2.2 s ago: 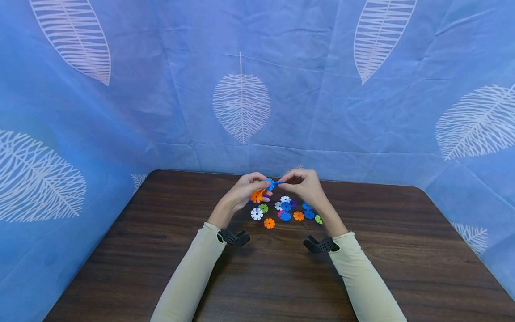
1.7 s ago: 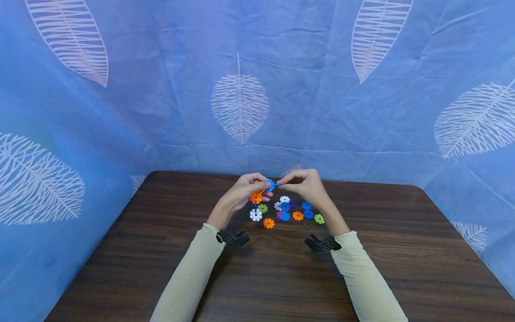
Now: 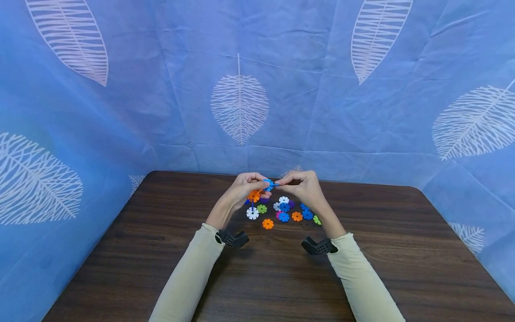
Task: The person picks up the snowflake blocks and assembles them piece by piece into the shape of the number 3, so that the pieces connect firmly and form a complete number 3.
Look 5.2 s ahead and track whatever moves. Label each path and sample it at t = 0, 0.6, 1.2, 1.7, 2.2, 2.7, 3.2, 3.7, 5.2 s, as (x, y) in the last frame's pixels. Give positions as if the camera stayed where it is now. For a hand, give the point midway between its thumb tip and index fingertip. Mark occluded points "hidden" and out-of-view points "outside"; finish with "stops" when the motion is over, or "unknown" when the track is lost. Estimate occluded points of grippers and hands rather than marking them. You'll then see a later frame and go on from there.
orange snowflake block: (268, 224) (268, 224) (268, 224) (268, 224) (268, 224) (269, 225) (269, 225) (270, 225) (279, 182)
left hand: (275, 184) (274, 176) (268, 174) stops
right hand: (283, 185) (280, 182) (278, 194) (274, 221) (272, 225) (273, 226) (274, 226) (274, 221) (285, 178)

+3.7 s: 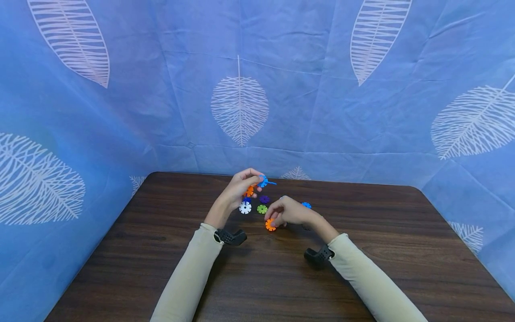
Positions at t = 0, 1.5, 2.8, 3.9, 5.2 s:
orange snowflake block: (270, 224) (279, 182) stops
right hand: (274, 221) (285, 179) stops

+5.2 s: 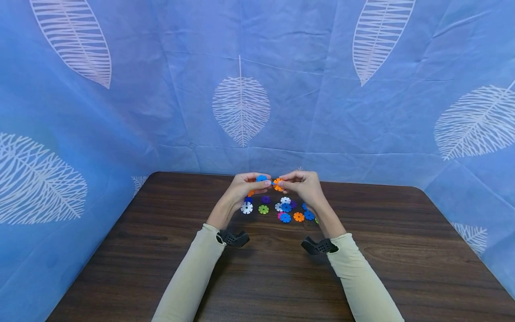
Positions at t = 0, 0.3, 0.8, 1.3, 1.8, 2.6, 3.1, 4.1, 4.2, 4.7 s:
right hand: (285, 180) (285, 178) (286, 177) (285, 179) (283, 179) (293, 186) (308, 208) (312, 224) stops

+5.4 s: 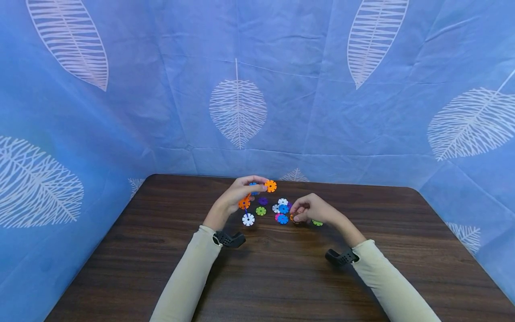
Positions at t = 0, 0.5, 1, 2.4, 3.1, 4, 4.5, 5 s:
brown snowflake block: (293, 216) (284, 193) (279, 186) (276, 183) (275, 184) (275, 181) (274, 184) (272, 184)
right hand: (299, 216) (291, 192) (287, 184) (281, 186) (281, 185) (280, 184) (277, 186) (282, 191)

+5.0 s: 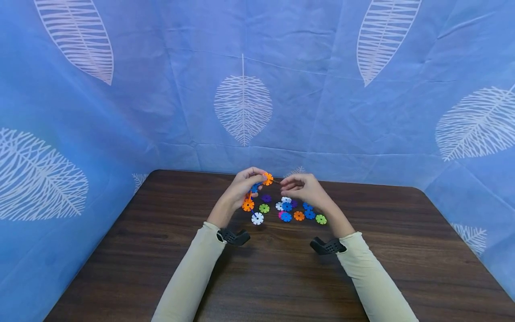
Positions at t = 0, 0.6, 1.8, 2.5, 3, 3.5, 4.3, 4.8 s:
orange snowflake block: (299, 216) (299, 216) (298, 217) (299, 219) (291, 207) (288, 189) (285, 186) (284, 187)
right hand: (287, 189) (302, 209) (302, 217) (303, 219) (296, 205) (295, 187) (293, 184) (291, 184)

